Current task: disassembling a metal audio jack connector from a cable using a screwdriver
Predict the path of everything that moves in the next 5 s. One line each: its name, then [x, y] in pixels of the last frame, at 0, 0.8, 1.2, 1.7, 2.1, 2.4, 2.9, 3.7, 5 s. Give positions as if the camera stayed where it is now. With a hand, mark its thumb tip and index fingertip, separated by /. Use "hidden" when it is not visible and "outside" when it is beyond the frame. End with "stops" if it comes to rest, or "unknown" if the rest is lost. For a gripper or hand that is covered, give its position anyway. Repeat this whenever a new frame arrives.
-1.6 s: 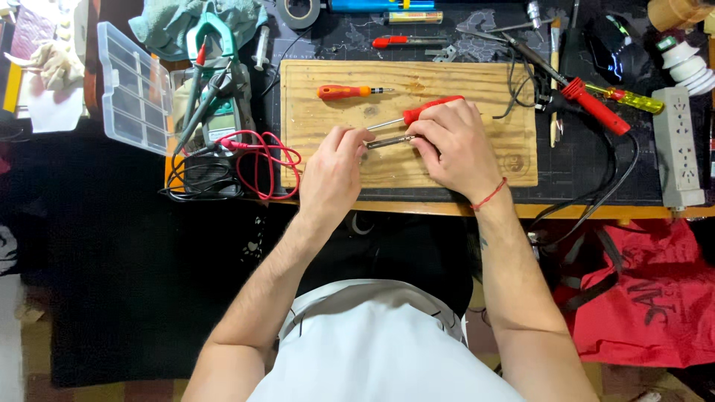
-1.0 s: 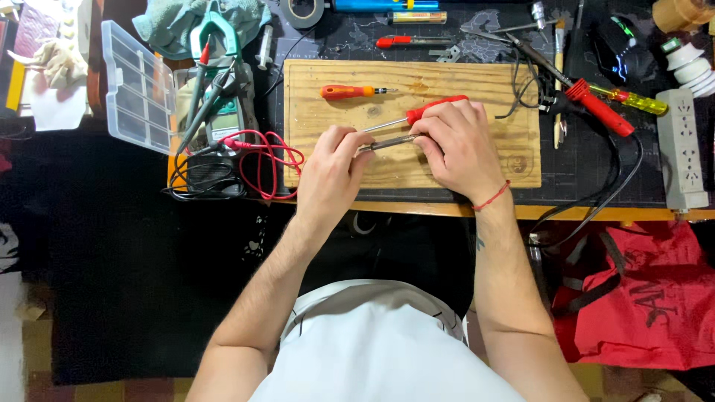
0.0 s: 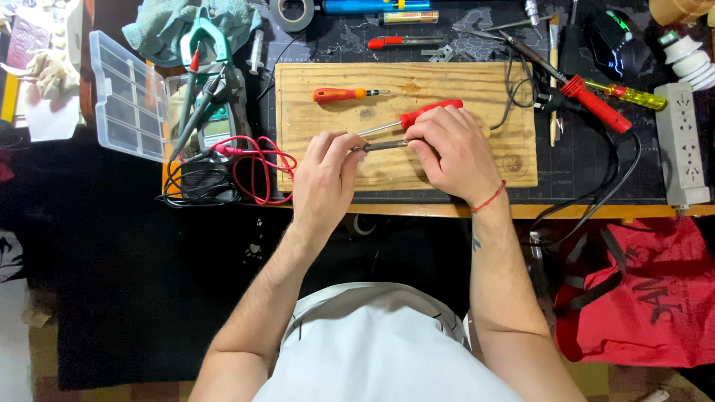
red-handled screwdriver: [416, 116] [416, 116] [413, 117] [430, 54] [402, 53] [409, 51] stops
small orange screwdriver: [346, 95] [346, 95] [346, 95] [346, 95] [346, 95] [345, 94] [359, 45] stops
wooden-handled soldering iron with black cord: [400, 144] [400, 146] [406, 146] [409, 143] [403, 140] [402, 141] [400, 141] [410, 145] [367, 131]
left hand: [361, 149]/[361, 144] [363, 155]/[369, 143] [359, 157]/[371, 150] [391, 151]/[387, 141] [385, 148]/[386, 135] [384, 147]/[384, 140] [385, 144]/[382, 138] [383, 145]/[389, 140] [386, 144]/[396, 124]
right hand: [406, 140]/[410, 140] [404, 143]/[404, 134] [412, 122]/[413, 107] [437, 52]/[436, 53] [406, 55]/[409, 48] [358, 97]/[362, 88] [369, 43]/[369, 39] [460, 150]/[460, 131] [522, 93]/[519, 89]

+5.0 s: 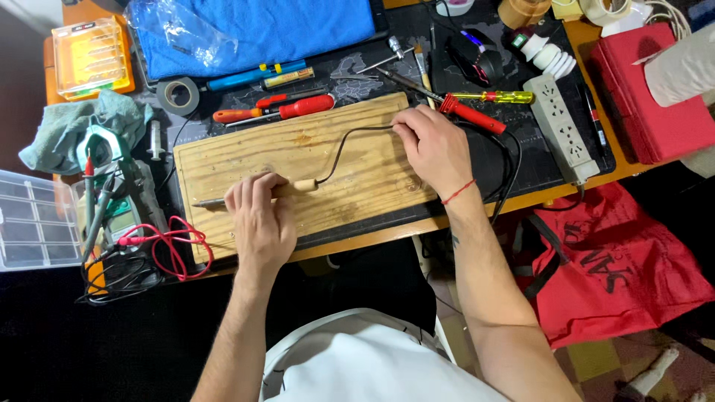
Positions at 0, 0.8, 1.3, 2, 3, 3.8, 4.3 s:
wooden-handled soldering iron with black cord: [259, 194] [235, 208] [230, 208] [243, 197] [281, 195] [293, 181] [295, 180]
left hand: [282, 201]/[285, 182] [306, 196]/[309, 191] [296, 197]/[291, 189] [292, 191]/[307, 180] [277, 195]/[272, 177] [250, 200]/[260, 189] [245, 200]/[256, 186]
right hand: [394, 125]/[391, 123] [333, 208]/[327, 204] [353, 192]/[344, 193] [335, 179]/[332, 179] [295, 167]/[295, 165] [305, 171]/[305, 172] [303, 170]/[305, 170]

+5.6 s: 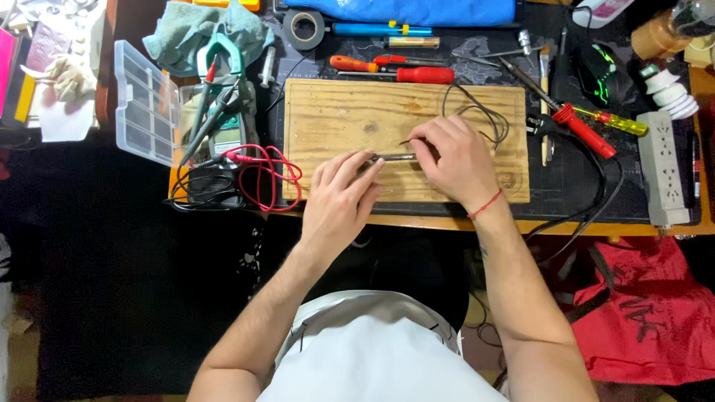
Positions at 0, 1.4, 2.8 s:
wooden-handled soldering iron with black cord: [409, 157] [453, 151] [453, 151]
left hand: [380, 184]/[382, 162] [234, 191]/[270, 186] [220, 121]/[215, 106]
right hand: [412, 141]/[411, 140] [391, 206]/[379, 192] [246, 146]/[250, 117]

